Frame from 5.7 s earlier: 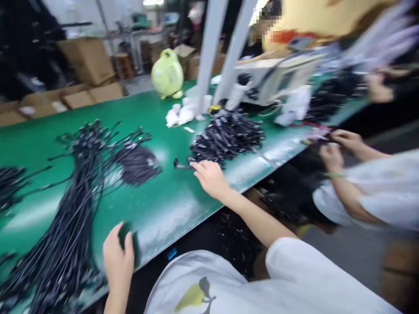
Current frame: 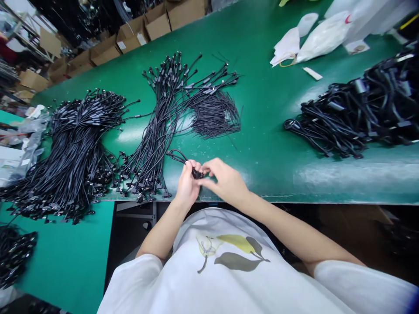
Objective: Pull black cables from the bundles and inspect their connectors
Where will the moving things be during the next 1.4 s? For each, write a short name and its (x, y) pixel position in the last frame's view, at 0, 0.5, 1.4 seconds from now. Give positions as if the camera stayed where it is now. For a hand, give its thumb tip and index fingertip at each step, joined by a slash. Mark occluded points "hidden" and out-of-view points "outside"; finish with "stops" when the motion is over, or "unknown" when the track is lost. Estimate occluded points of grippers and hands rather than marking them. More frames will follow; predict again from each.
left hand: (191, 157)/(195, 168) (191, 157)/(197, 163) (213, 185)/(211, 194)
right hand: (197, 175)/(201, 165) (200, 183)/(195, 183) (216, 181)/(219, 184)

